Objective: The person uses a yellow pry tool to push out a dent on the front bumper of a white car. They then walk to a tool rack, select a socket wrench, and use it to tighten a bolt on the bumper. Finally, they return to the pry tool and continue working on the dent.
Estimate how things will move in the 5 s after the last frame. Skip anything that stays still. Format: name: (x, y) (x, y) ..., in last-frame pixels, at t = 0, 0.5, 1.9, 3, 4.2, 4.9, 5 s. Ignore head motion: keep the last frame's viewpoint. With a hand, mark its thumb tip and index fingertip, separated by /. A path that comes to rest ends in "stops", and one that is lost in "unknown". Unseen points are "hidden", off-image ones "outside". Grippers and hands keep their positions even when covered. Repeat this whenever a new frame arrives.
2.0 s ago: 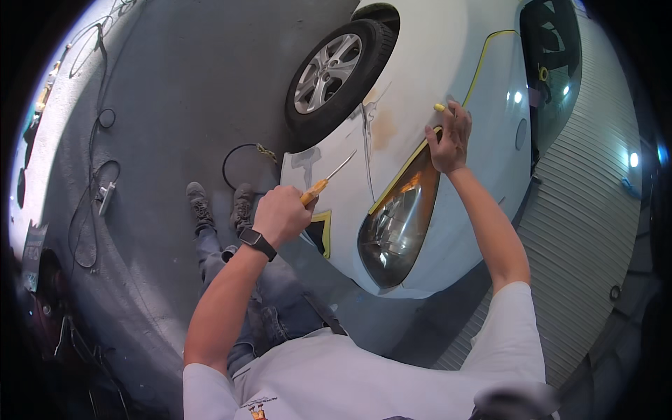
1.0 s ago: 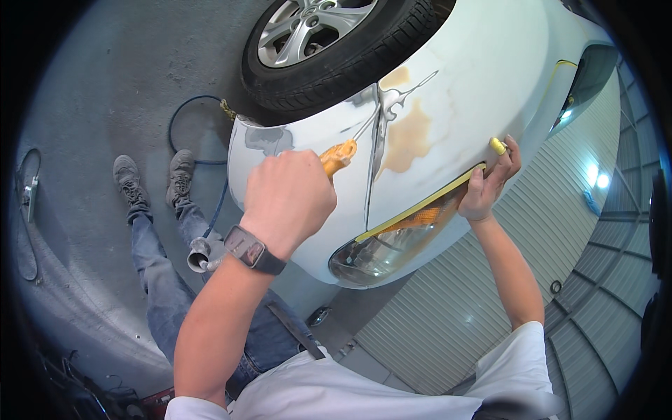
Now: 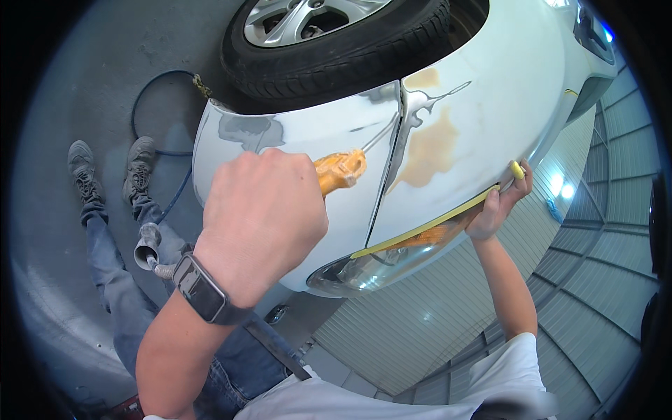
yellow air blow gun with long metal nozzle: (340, 169) (344, 181) (334, 198) (354, 135) (336, 154) (236, 6) outside
left hand: (293, 195)/(283, 203) (296, 200)/(287, 208) (292, 218)/(280, 222) (303, 150)/(292, 154) (307, 167)/(274, 173) (261, 31)/(268, 11) (265, 17)/outside
right hand: (492, 191)/(514, 159) (493, 192)/(517, 161) (492, 194)/(516, 161) (491, 194)/(516, 162) (481, 194)/(500, 164) (470, 199)/(480, 179) (470, 199)/(482, 179)

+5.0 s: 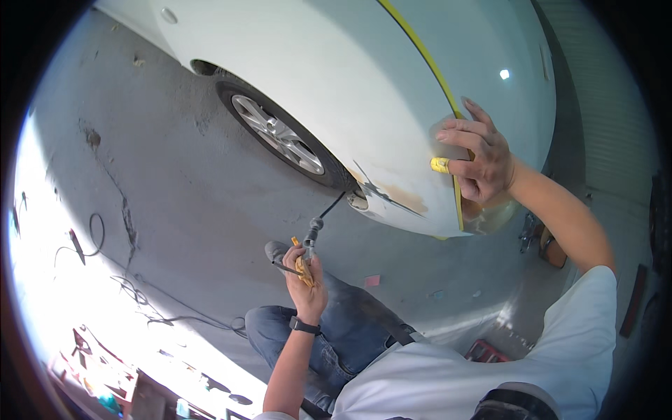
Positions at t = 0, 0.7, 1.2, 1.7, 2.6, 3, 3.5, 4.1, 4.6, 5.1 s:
yellow air blow gun with long metal nozzle: (303, 270) (315, 273) (339, 283) (340, 262) (344, 258) (346, 257) (386, 274) (383, 250) (371, 243) (349, 232)
left hand: (318, 259)/(306, 251) (331, 283)/(328, 255) (360, 220)/(368, 177) (375, 189)/(388, 177) (395, 169)/(408, 174) (383, 175)/(398, 177) (372, 198)/(377, 170) (365, 203)/(374, 171) (353, 196)/(372, 168) (345, 187)/(362, 159)
right hand: (466, 166)/(445, 168) (305, 283)/(323, 257) (331, 286)/(344, 271) (330, 267)/(336, 260) (309, 245)/(316, 238) (331, 260)/(339, 257) (362, 274)/(374, 260) (367, 270)/(377, 272) (356, 263)/(366, 266) (336, 257)/(348, 257)

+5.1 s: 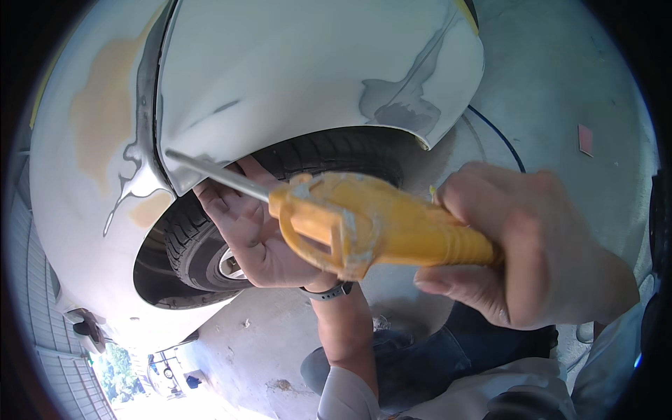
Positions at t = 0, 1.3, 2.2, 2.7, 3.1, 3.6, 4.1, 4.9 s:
yellow air blow gun with long metal nozzle: (352, 220) (414, 139) (443, 160) (470, 141) (455, 167) (436, 216) (432, 220) (444, 199)
left hand: (228, 217)/(200, 176) (281, 209)/(205, 161) (298, 208)/(191, 217) (225, 76)/(174, 10) (225, 223)/(161, 177) (229, 216)/(158, 172) (235, 196)/(158, 143) (336, 145)/(212, 146)
right hand: (418, 293)/(469, 232) (441, 262)/(507, 231) (493, 248)/(525, 223) (529, 189)/(531, 198) (505, 205)/(509, 204) (474, 263)/(492, 233) (472, 264)/(493, 234) (479, 254)/(493, 227)

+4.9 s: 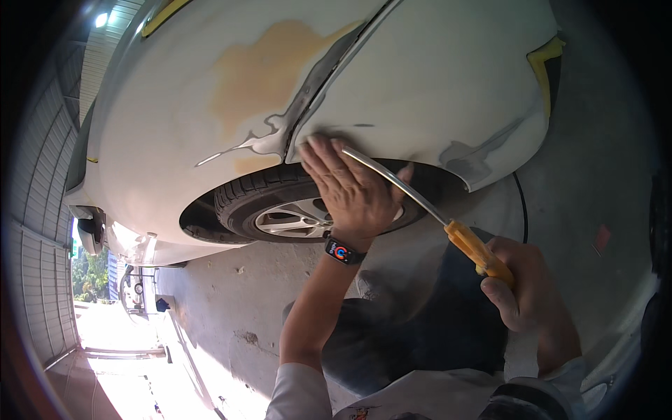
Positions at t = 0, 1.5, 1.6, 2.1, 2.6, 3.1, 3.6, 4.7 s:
yellow air blow gun with long metal nozzle: (469, 245) (572, 123) (558, 146) (545, 177) (497, 249) (552, 259) (541, 276) (463, 320)
left hand: (411, 170)/(326, 134) (407, 146)/(350, 90) (421, 134)/(363, 72) (428, 141)/(364, 90) (368, 177)/(336, 151) (391, 145)/(373, 119) (373, 146)/(358, 134) (470, 163)/(458, 142)
right hand: (476, 288)/(491, 276) (584, 205)/(582, 228) (591, 204)/(588, 230) (563, 252)/(593, 260) (496, 296)/(520, 269) (549, 266)/(553, 258) (535, 301)/(532, 279) (392, 127)/(292, 61)

